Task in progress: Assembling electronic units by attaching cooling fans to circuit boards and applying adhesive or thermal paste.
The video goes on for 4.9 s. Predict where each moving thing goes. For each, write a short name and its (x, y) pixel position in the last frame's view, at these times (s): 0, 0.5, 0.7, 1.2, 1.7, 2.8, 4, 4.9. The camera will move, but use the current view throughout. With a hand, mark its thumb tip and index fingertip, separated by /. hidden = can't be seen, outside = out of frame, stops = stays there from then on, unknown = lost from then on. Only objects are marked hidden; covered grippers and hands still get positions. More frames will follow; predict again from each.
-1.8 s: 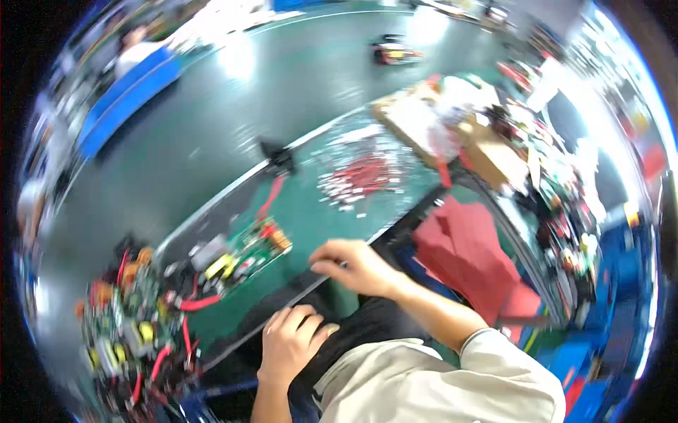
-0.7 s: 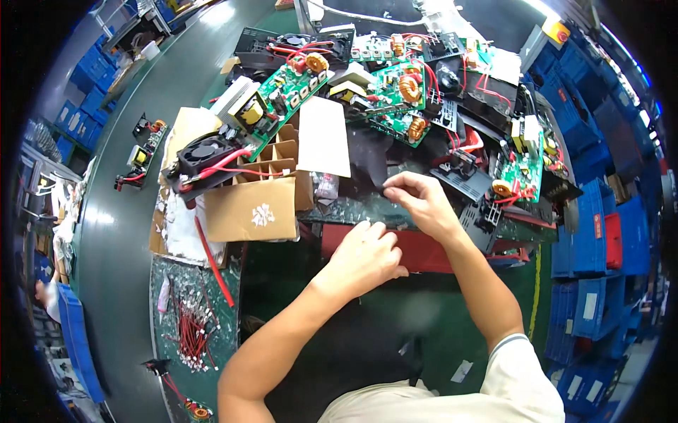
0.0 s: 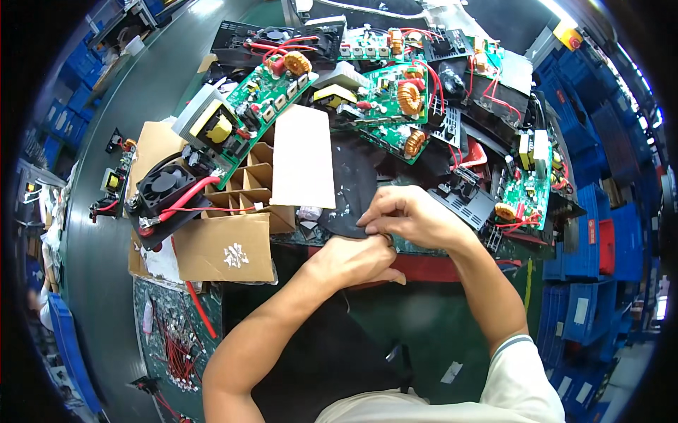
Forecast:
left hand: (401, 281)/(371, 263) (402, 327)/(378, 313) (332, 375)/(310, 365) (363, 351)/(339, 341) (397, 298)/(380, 283) (391, 286)/(376, 269) outside outside
right hand: (372, 229)/(364, 222) (406, 207)/(401, 185) (296, 341)/(283, 338) (396, 217)/(399, 206) (378, 217)/(378, 219) (358, 231)/(365, 234) outside outside

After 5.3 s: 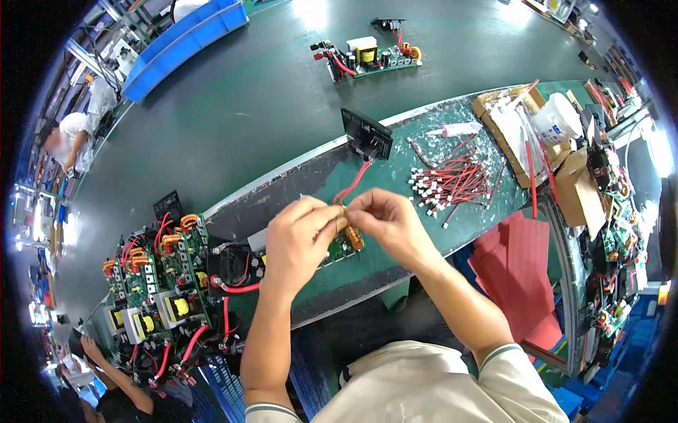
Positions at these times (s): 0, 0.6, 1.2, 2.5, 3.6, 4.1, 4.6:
green circuit board assembly with fan and black end panel: (323, 245) (323, 245) (300, 244) (303, 246) (293, 245) (294, 245) (304, 242)
left hand: (332, 222)/(337, 210) (319, 197)/(317, 188) (348, 218)/(348, 207) (348, 224)/(350, 215) (340, 246)/(330, 177) (344, 236)/(350, 222) (334, 215)/(340, 202)
right hand: (351, 217)/(349, 212) (348, 137)/(368, 118) (395, 190)/(397, 187) (367, 219)/(364, 197) (347, 245)/(346, 236) (377, 265)/(379, 267) (361, 206)/(365, 188)

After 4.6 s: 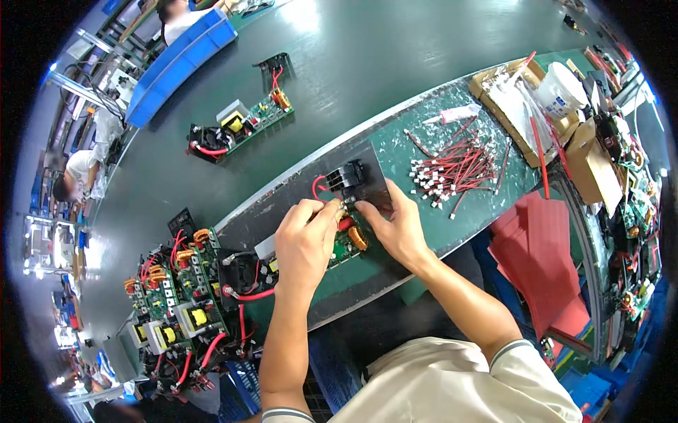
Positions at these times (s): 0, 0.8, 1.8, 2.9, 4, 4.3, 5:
long red paste applicator brush: (540, 157) (540, 157) (540, 157) (540, 157) (560, 131) stops
left hand: (333, 216)/(337, 203) (335, 220)/(339, 205) (317, 245)/(288, 203) (324, 263)/(279, 229) (309, 275)/(287, 251) (311, 277)/(287, 253) (305, 281)/(283, 257)
right hand: (361, 204)/(364, 185) (362, 208)/(360, 185) (380, 206)/(398, 206) (345, 264)/(343, 230) (541, 117)/(539, 114) (538, 118)/(538, 115) (538, 129)/(533, 120)

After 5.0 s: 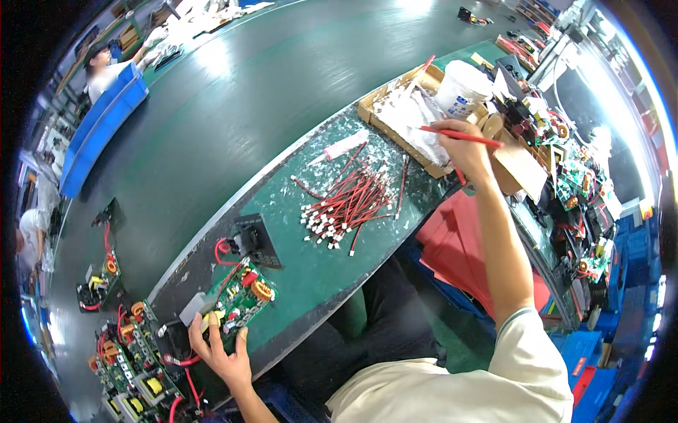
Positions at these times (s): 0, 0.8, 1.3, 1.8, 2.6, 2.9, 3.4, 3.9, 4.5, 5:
green circuit board assembly with fan and black end panel: (228, 304) (224, 315) (226, 318) (225, 325) (229, 319) (219, 319) (225, 307) (224, 300) (156, 147) (137, 187)
long red paste applicator brush: (462, 135) (320, 302) (313, 303) (291, 314) (305, 305) (285, 301) (466, 226) (439, 167) (428, 159) (428, 159)
left hand: (239, 333)/(211, 316) (239, 313)/(214, 300) (233, 311)/(214, 299) (224, 311)/(212, 299) (228, 312)/(216, 301) (220, 311)/(207, 299) (179, 331)/(140, 317) (182, 320)/(147, 304) (125, 162)/(103, 170) (84, 268)/(78, 280)
right hand: (440, 137)/(434, 129) (292, 308)/(280, 301) (279, 307)/(265, 305) (268, 312)/(253, 310) (278, 315)/(266, 309) (257, 319)/(245, 318) (451, 202)/(450, 192) (441, 151)/(427, 130) (411, 214)/(396, 200) (212, 361)/(194, 325)

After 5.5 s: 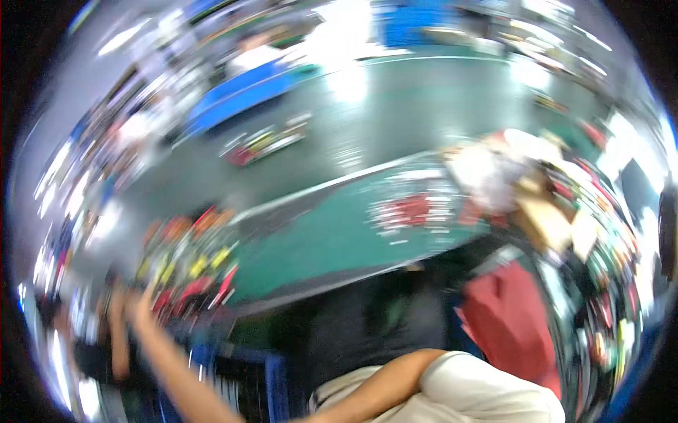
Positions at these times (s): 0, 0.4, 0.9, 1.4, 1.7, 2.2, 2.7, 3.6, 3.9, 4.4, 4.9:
green circuit board assembly with fan and black end panel: hidden hidden (124, 198) (262, 251) (298, 245) (288, 242) (293, 244) (293, 244) (293, 244) (293, 244) (289, 238)
white and pink adhesive tube: (420, 174) (420, 174) (420, 174) (420, 174) (420, 174) (420, 174) (421, 177) (340, 178) (344, 174) (342, 183) (338, 212)
left hand: (169, 239)/(155, 237) (151, 239)/(137, 229) (80, 207)/(57, 175) (206, 205)/(227, 145) (266, 196)/(289, 162) (265, 205)/(281, 173) (256, 196)/(255, 168) (326, 194)/(324, 170) (328, 190)/(327, 169) (285, 173)/(280, 147) (273, 214)/(261, 190)
right hand: (250, 413)/outside (282, 422)/(266, 413) (360, 276)/(346, 268) (377, 295)/(365, 284) (375, 321)/(370, 311) (387, 336)/(397, 326) (429, 170)/(434, 175) (347, 156)/(341, 164) (346, 155)/(340, 160) (351, 164)/(338, 168) (345, 193)/(334, 201)

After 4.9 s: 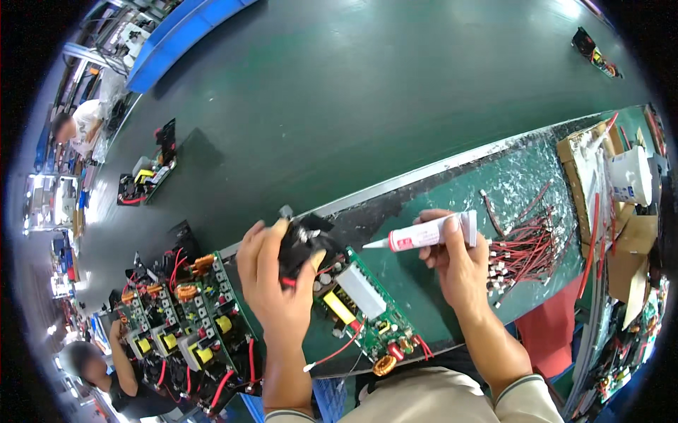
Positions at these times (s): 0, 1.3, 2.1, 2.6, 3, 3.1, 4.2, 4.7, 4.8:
green circuit board assembly with fan and black end panel: (355, 307) (362, 307) (353, 308) (346, 330) (351, 341) (347, 348) (349, 341) (355, 328) (353, 329)
white and pink adhesive tube: (426, 234) (396, 243) (466, 224) (540, 188) stops
left hand: (313, 254)/(283, 223) (301, 249)/(263, 224) (293, 255)/(260, 230) (276, 324)/(231, 307) (279, 354)/(246, 346) (298, 373)/(283, 364) (360, 343)/(349, 326) (375, 331)/(381, 311) (388, 331)/(396, 314)
right hand: (449, 217)/(421, 217) (406, 230)/(394, 231) (485, 212)/(466, 206) (564, 160)/(545, 167) (595, 287)/(568, 260) (501, 331)/(498, 320) (497, 262)/(526, 234) (407, 334)/(398, 322) (415, 331)/(408, 320)

